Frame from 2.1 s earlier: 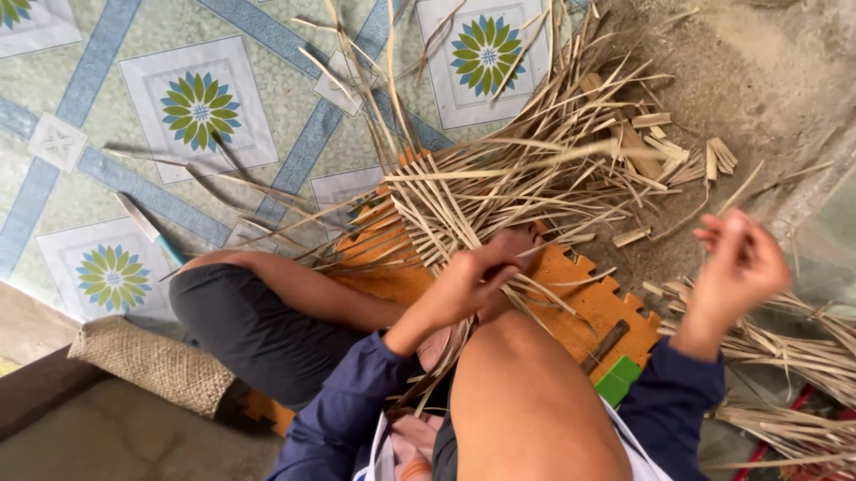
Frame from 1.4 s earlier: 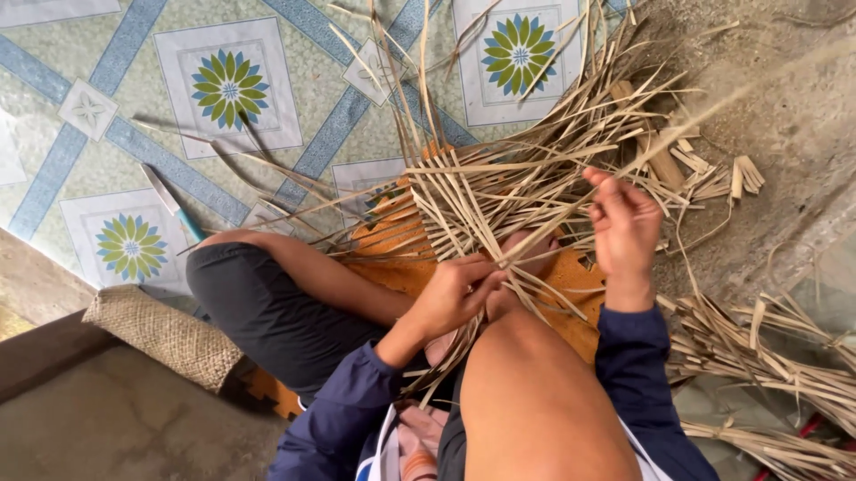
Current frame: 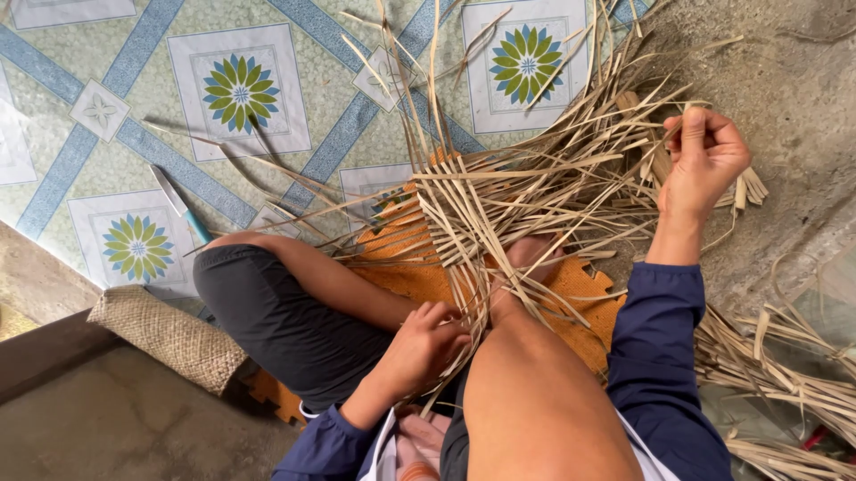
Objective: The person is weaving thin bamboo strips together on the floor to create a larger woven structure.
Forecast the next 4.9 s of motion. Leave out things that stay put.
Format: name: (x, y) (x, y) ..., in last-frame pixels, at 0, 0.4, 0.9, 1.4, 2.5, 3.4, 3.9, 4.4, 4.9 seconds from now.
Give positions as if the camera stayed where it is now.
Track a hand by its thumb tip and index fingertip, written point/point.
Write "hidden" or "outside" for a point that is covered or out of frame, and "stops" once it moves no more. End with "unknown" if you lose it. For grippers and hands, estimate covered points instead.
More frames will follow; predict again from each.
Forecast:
thin bamboo strip: (568, 230) (566, 228) (567, 231) (558, 222) (421, 167) (431, 170) stops
left hand: (466, 342)/(468, 334) (458, 328)/(453, 342) (449, 333)/(451, 322) (422, 306)/(423, 296) (405, 182)/(411, 161) (424, 168)/(427, 169) stops
right hand: (689, 109)/(689, 111) (684, 108)/(688, 109) (716, 112)/(723, 113) (727, 115)/(733, 117) (428, 157)/(424, 150) (449, 162)/(444, 157) (441, 176)/(436, 163) (432, 171)/(435, 170) (434, 170)/(434, 168)

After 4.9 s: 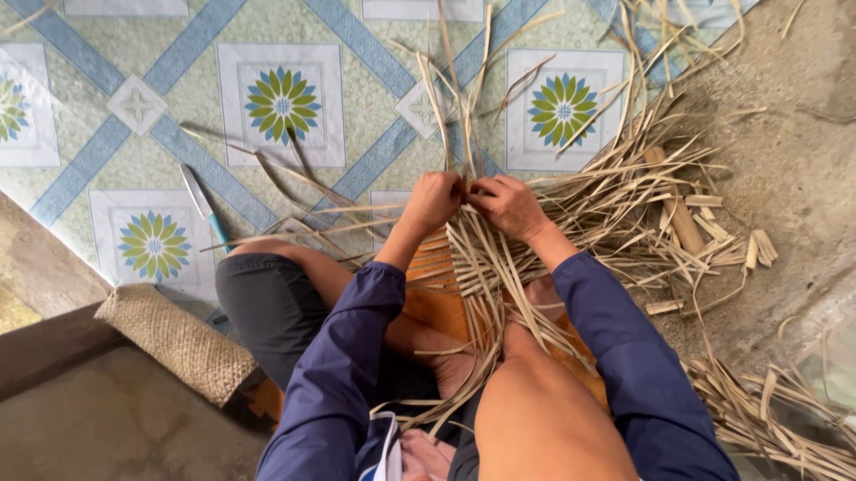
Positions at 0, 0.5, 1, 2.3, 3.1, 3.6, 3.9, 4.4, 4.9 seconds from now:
left hand: (460, 194)/(459, 192) (462, 199)/(455, 196) (468, 212)/(465, 214) (465, 199)/(462, 188) (480, 203)/(469, 200) (466, 199)/(464, 200) (473, 210)/(473, 202) (477, 213)/(478, 210) (487, 200)/(483, 200)
right hand: (467, 199)/(466, 197) (470, 191)/(469, 188) (471, 189)/(473, 187) (469, 181)/(470, 178) (474, 200)/(473, 195) (485, 214)/(479, 204) (482, 195)/(478, 192) (480, 184)/(478, 181) (500, 210)/(492, 198)

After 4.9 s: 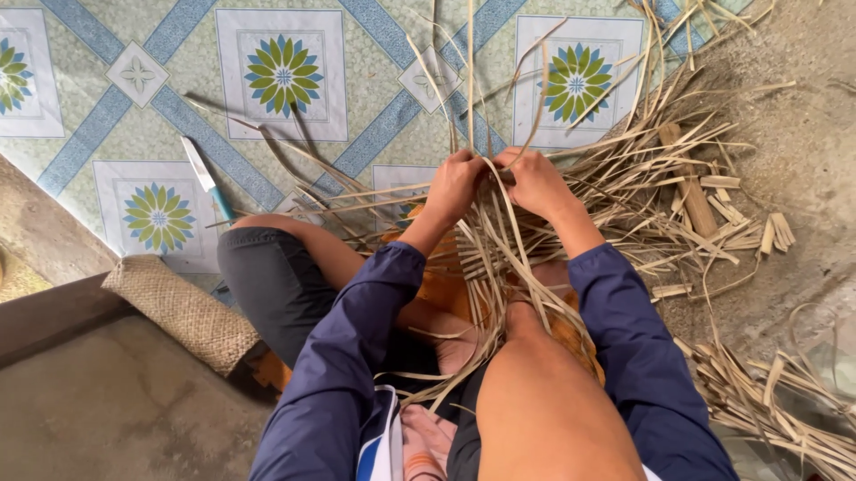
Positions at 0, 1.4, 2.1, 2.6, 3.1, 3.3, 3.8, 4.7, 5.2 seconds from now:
left hand: (488, 172)/(484, 173) (483, 194)/(485, 190) (495, 178)/(495, 175) (495, 172)/(487, 170) (490, 164)/(487, 168) (489, 168)/(487, 169) (491, 190)/(494, 179) (446, 186)/(459, 166) (451, 174)/(447, 169)
right hand: (501, 183)/(493, 170) (489, 156)/(486, 150) (484, 144)/(491, 139) (501, 178)/(497, 166) (498, 173)/(500, 165) (503, 168)/(504, 165) (501, 163)/(501, 162) (469, 175)/(465, 167) (462, 187)/(457, 169)

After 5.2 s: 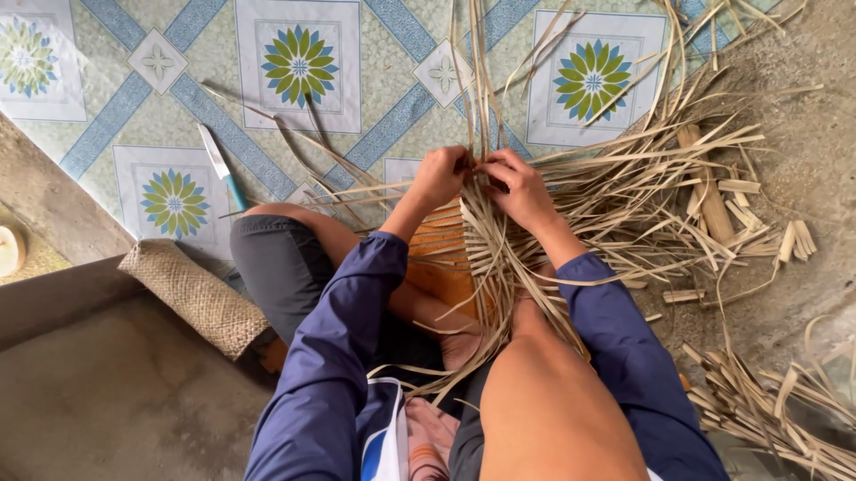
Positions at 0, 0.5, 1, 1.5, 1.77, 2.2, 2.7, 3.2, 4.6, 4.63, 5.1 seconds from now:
left hand: (470, 173)/(466, 168) (468, 182)/(467, 177) (472, 171)/(470, 162) (461, 181)/(465, 162) (463, 184)/(466, 176) (459, 183)/(470, 179) (469, 182)/(485, 146) (458, 106)/(466, 112) (443, 217)/(458, 167) (446, 220)/(458, 167) (451, 239)/(457, 178)
right hand: (480, 187)/(477, 169) (484, 169)/(479, 165) (475, 189)/(475, 170) (470, 188)/(468, 178) (479, 177)/(473, 173) (469, 174)/(472, 168) (472, 194)/(475, 188) (474, 208)/(470, 203) (457, 211)/(461, 196) stops

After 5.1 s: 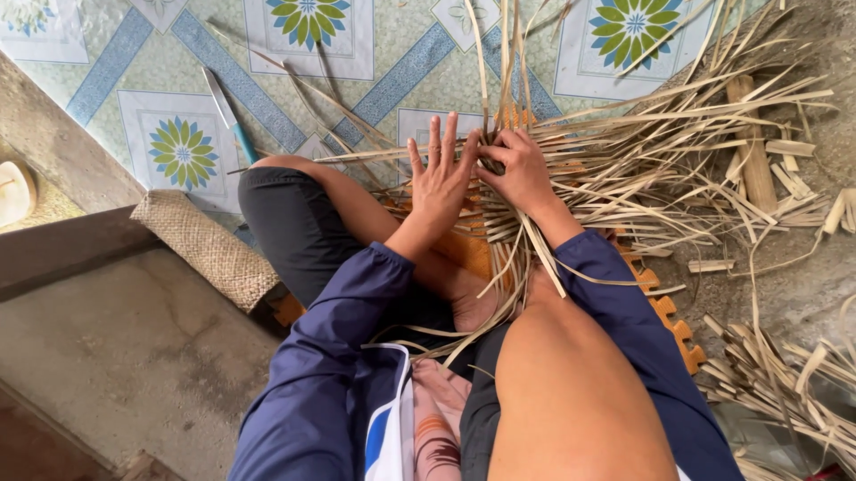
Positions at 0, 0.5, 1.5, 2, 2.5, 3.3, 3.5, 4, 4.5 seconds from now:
partly woven bamboo strip panel: (512, 208) (515, 207) (518, 179) (530, 161) (507, 168) (504, 187) (517, 191) (517, 188) (511, 188)
left hand: (463, 200)/(473, 134) (485, 219)/(467, 131) (412, 189)/(408, 175) (412, 167)/(389, 144) (419, 261)/(413, 277) (438, 325)/(417, 302) (481, 266)/(458, 207) (483, 191)/(488, 161) (502, 190)/(514, 169)
right hand: (471, 171)/(478, 156) (478, 173)/(482, 154) (492, 264)/(491, 264) (512, 265)/(530, 256) (583, 217)/(588, 216) (626, 269)/(631, 253) (589, 226)/(581, 178) (542, 226)/(560, 194) (530, 194)/(550, 179)

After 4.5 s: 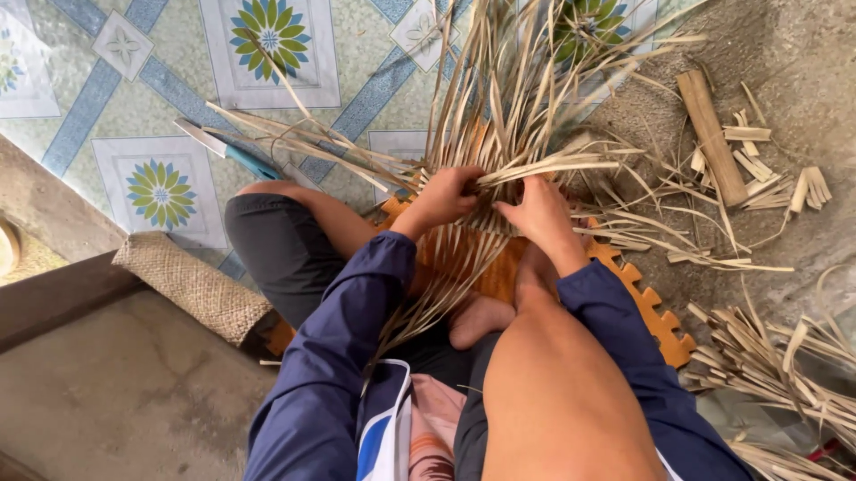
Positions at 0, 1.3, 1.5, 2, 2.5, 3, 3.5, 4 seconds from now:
left hand: (476, 203)/(485, 182) (465, 211)/(473, 182) (462, 190)/(467, 185) (456, 191)/(461, 183) (450, 191)/(460, 183) (459, 169)/(455, 171) (452, 160)/(453, 150) (463, 250)/(485, 205)
right hand: (503, 205)/(521, 188) (456, 188)/(487, 174) (457, 202)/(479, 177) (450, 204)/(476, 174) (457, 194)/(478, 175) (459, 195)/(469, 174) (484, 201)/(483, 193) (452, 226)/(454, 200)

